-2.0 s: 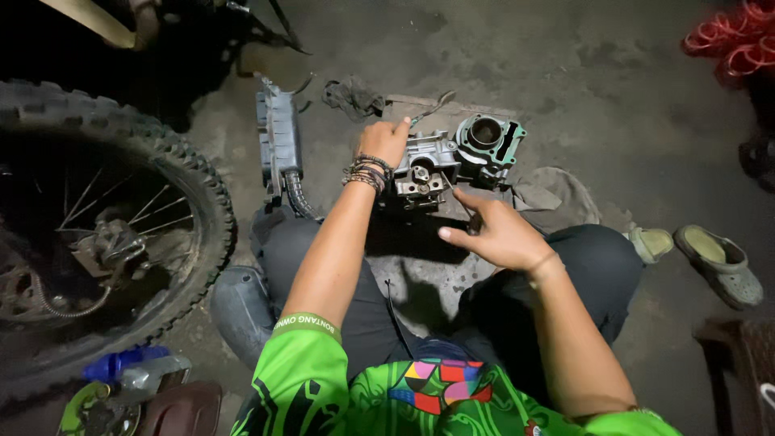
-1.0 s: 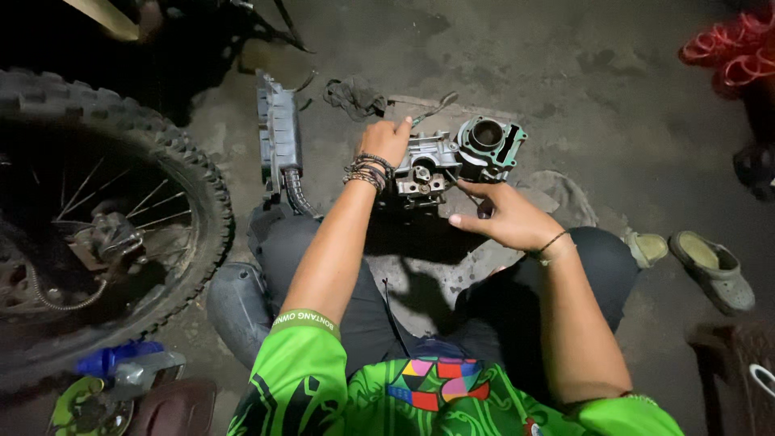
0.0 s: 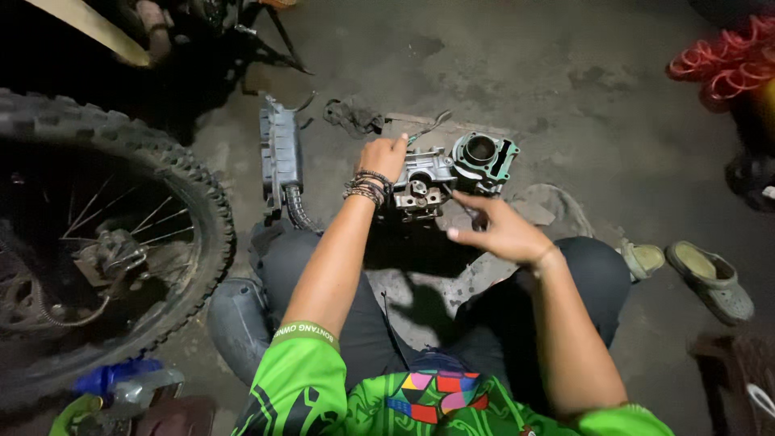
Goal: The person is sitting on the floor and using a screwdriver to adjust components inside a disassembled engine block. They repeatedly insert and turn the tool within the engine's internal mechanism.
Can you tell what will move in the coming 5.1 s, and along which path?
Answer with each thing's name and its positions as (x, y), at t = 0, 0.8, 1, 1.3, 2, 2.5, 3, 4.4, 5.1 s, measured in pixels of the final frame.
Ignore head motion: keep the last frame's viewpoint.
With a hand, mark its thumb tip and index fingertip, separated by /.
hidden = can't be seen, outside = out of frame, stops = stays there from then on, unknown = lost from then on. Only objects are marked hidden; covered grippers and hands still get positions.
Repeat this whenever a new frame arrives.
metal T-handle wrench: (461, 205) (456, 205) (456, 210) (456, 210) (462, 215) (465, 215) (464, 214) (443, 207) hidden
right hand: (450, 236)/(451, 193) (438, 220)/(445, 184) (440, 236)/(446, 199) (438, 224)/(445, 188) (459, 246)/(460, 211) (466, 251)/(467, 220) (468, 245)/(465, 216) (438, 256)/(449, 214) (409, 233)/(430, 190)

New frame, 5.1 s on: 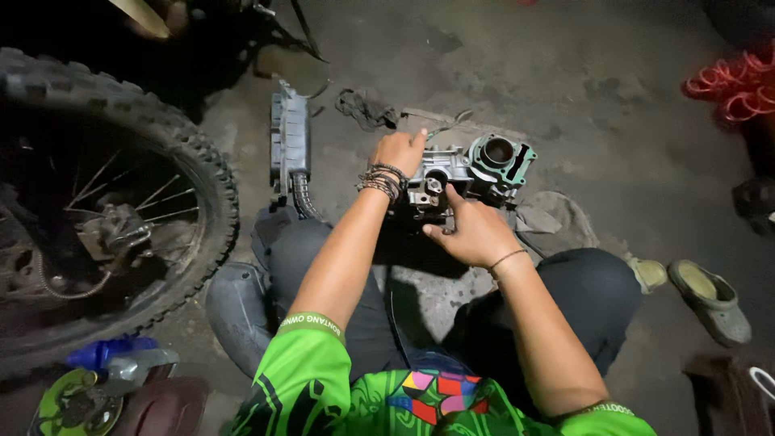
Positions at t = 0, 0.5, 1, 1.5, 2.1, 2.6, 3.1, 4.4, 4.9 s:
right hand: (424, 232)/(447, 190) (436, 232)/(453, 193) (442, 238)/(451, 195) (454, 240)/(457, 200) (422, 220)/(436, 183) (394, 248)/(424, 205) (391, 242)/(425, 201) (391, 239)/(417, 194) (396, 244)/(421, 197)

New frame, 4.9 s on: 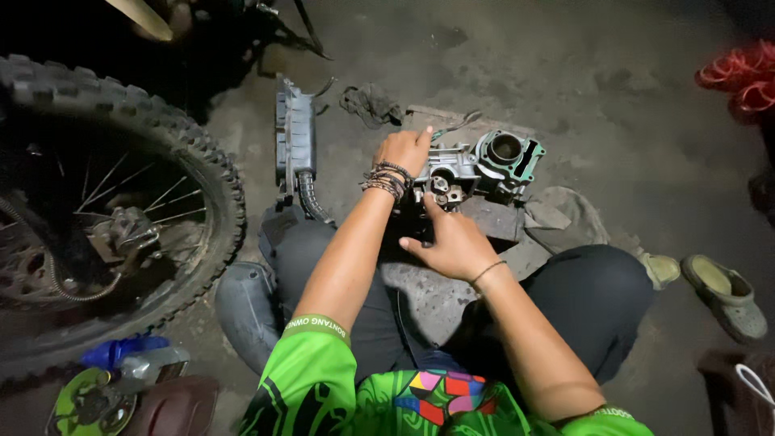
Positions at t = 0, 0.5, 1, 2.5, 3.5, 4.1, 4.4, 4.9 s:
metal T-handle wrench: hidden hidden hidden (428, 201) (493, 200) (498, 191) (491, 193) (478, 191)
right hand: (401, 246)/(426, 198) (398, 251)/(427, 204) (405, 264)/(432, 212) (400, 254)/(430, 213) (531, 219)/(516, 208) (531, 212)/(510, 198) (522, 212)/(503, 201) (509, 209)/(487, 197)

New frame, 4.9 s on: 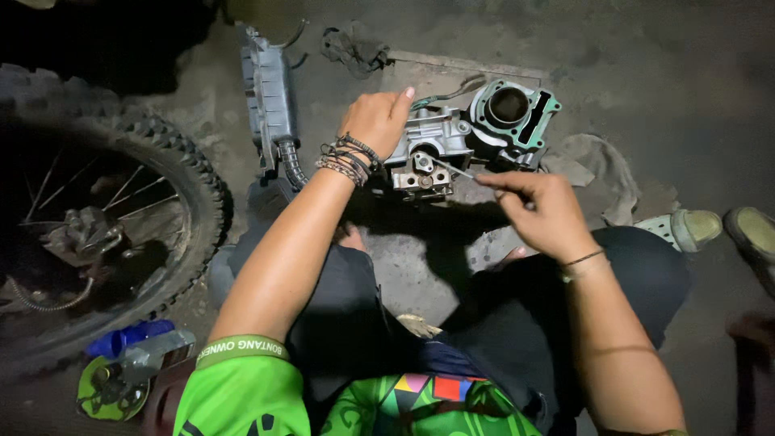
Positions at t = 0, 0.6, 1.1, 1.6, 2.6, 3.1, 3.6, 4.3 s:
metal T-handle wrench: (467, 176) (461, 171) (476, 170) (472, 170) (492, 201) (559, 111) (548, 112) (543, 121)
green-handled brush: (444, 97) (440, 92) (438, 96) (439, 98) (433, 104) (383, 141) (401, 176) (413, 183)
left hand: (408, 93)/(395, 125) (407, 91)/(391, 127) (404, 93)/(388, 127) (407, 95)/(390, 128) (401, 95)/(377, 132) (385, 149)/(377, 172) (384, 191)/(378, 189) (392, 208)/(383, 211)
right hand: (507, 198)/(479, 184) (494, 188)/(473, 172) (510, 188)/(490, 174) (507, 190)/(484, 176) (540, 220)/(521, 212) (591, 164)/(581, 146) (577, 165)/(573, 144) (575, 167)/(568, 147)

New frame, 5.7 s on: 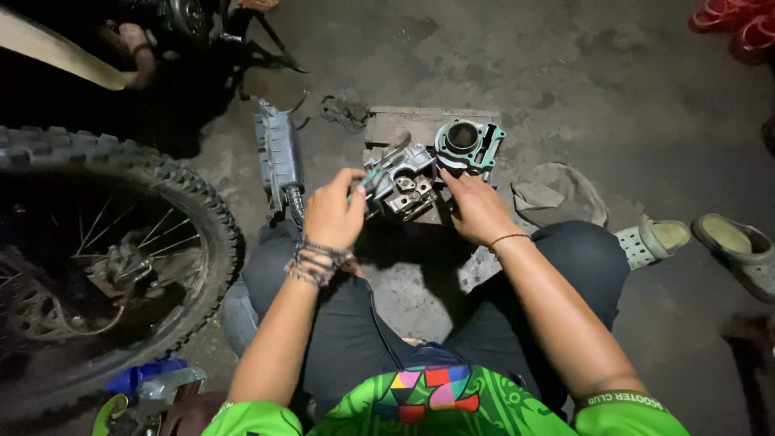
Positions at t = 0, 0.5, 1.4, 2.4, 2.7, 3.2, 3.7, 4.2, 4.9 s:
metal T-handle wrench: hidden (444, 181) (443, 203) stops
green-handled brush: (383, 163) (381, 149) (470, 211) (437, 187) (420, 178) (428, 183) (440, 189) (440, 189) (414, 177)
silver cylinder head: (406, 182) (402, 179) (388, 171) (395, 181) stops
left hand: (362, 191)/(368, 177) (367, 191)/(369, 166) (445, 235)/(427, 182) (409, 215)/(379, 154) (413, 214)/(379, 154) (412, 214)/(379, 155) (414, 212)/(381, 153) (411, 210)/(382, 154) (407, 211)/(384, 153)
right hand: (455, 215)/(444, 173) (456, 209)/(441, 188) (489, 205)/(480, 204) (478, 215)/(462, 203) (453, 200)/(434, 184) (467, 210)/(447, 188) (480, 223)/(463, 207) (480, 224)/(462, 203) (441, 202)/(424, 188)

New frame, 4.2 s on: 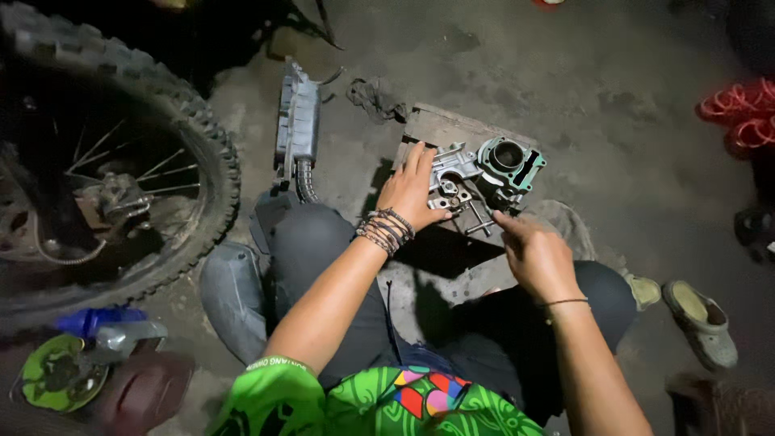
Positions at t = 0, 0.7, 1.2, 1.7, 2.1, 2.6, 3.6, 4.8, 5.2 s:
green-handled brush: (478, 200) (457, 182) hidden hidden hidden hidden (451, 192) hidden hidden
left hand: (447, 213)/(434, 151) (445, 213)/(437, 151) (442, 211)/(434, 146) (436, 204)/(433, 143) (433, 203)/(434, 143) (431, 207)/(432, 141) (439, 209)/(433, 140) stops
right hand: (510, 243)/(496, 218) (478, 213)/(464, 195) (466, 202)/(451, 183) (457, 221)/(441, 203) (446, 219)/(437, 195) (450, 229)/(438, 202) (467, 240)/(456, 211) (453, 228)/(440, 209) (458, 237)/(440, 217)

